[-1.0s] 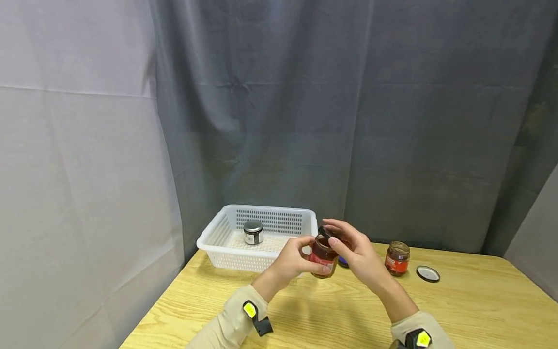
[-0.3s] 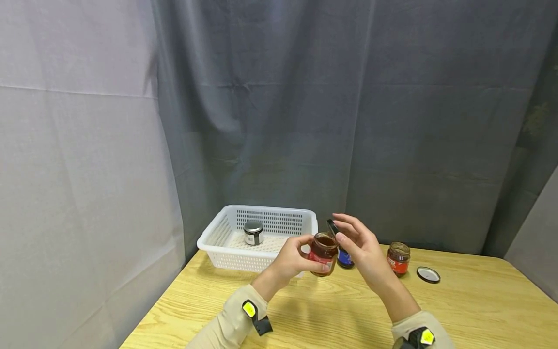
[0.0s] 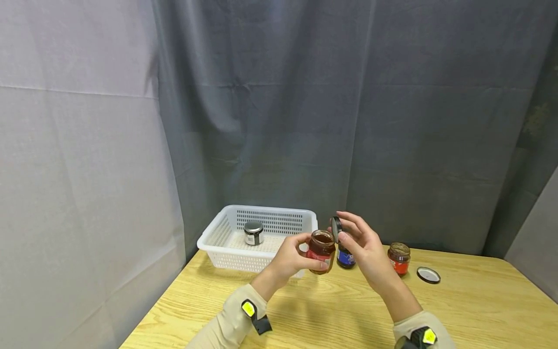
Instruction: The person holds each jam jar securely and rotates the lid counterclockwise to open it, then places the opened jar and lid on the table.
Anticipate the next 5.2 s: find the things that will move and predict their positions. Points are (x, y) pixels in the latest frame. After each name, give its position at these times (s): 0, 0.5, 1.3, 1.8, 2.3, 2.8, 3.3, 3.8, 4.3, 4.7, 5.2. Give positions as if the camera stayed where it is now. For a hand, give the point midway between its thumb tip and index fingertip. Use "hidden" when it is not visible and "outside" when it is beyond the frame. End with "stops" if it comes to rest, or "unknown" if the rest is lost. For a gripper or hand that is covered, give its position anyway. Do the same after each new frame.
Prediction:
jam jar with pinkish-red label: (321, 252) (320, 251) (315, 248) (314, 248) (314, 249) (316, 249) (327, 250) (337, 251) (345, 261) (350, 271) (347, 277)
black jar lid with white inside: (336, 229) (337, 229) (339, 234) (339, 234) (339, 236) (342, 238) (353, 240) (366, 244) (371, 255) (373, 266) (371, 278)
left hand: (332, 251) (331, 250) (328, 245) (327, 244) (327, 244) (328, 246) (338, 248) (348, 250) (356, 260) (360, 268) (356, 274)
right hand: (345, 221) (345, 223) (349, 233) (350, 235) (350, 239) (352, 244) (363, 247) (375, 249) (378, 259) (380, 269) (379, 280)

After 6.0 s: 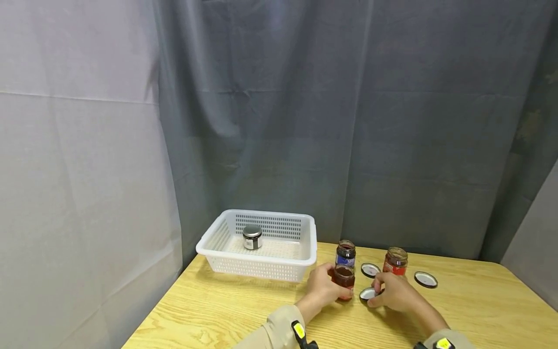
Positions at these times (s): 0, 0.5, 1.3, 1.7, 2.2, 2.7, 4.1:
left hand: (354, 281) (353, 280) (353, 281) (353, 281) (359, 268) (380, 274) (306, 227)
right hand: (379, 294) (378, 297) (377, 299) (375, 296) (372, 290) (374, 283) (329, 255)

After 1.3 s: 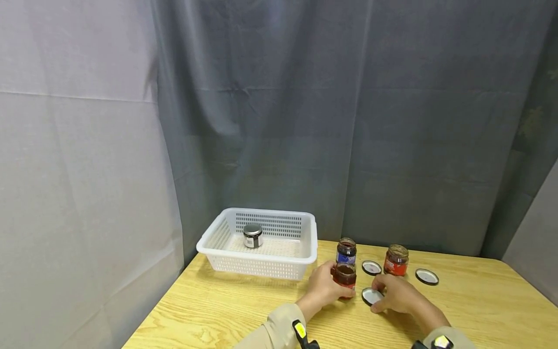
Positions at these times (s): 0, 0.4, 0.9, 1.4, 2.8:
left hand: (354, 279) (354, 279) (360, 266) (381, 272) (306, 225)
right hand: (378, 297) (376, 294) (373, 288) (375, 281) (330, 253)

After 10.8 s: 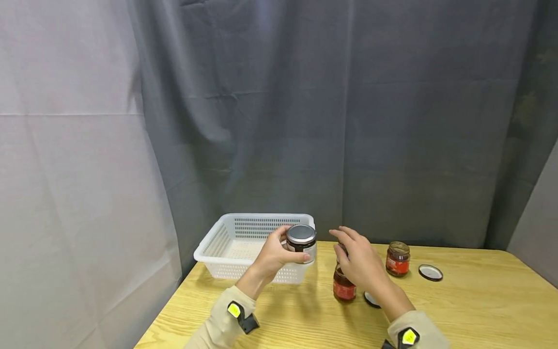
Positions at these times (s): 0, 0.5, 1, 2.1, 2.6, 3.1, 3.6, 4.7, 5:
small dark jam jar with silver lid: (301, 244) (311, 252) stops
left hand: (312, 241) (322, 250) (327, 254) (327, 256) (327, 255) (327, 252) stops
right hand: (338, 237) (328, 232) (317, 244) (318, 247) (317, 248) (317, 246) (321, 243) (323, 242) (316, 244)

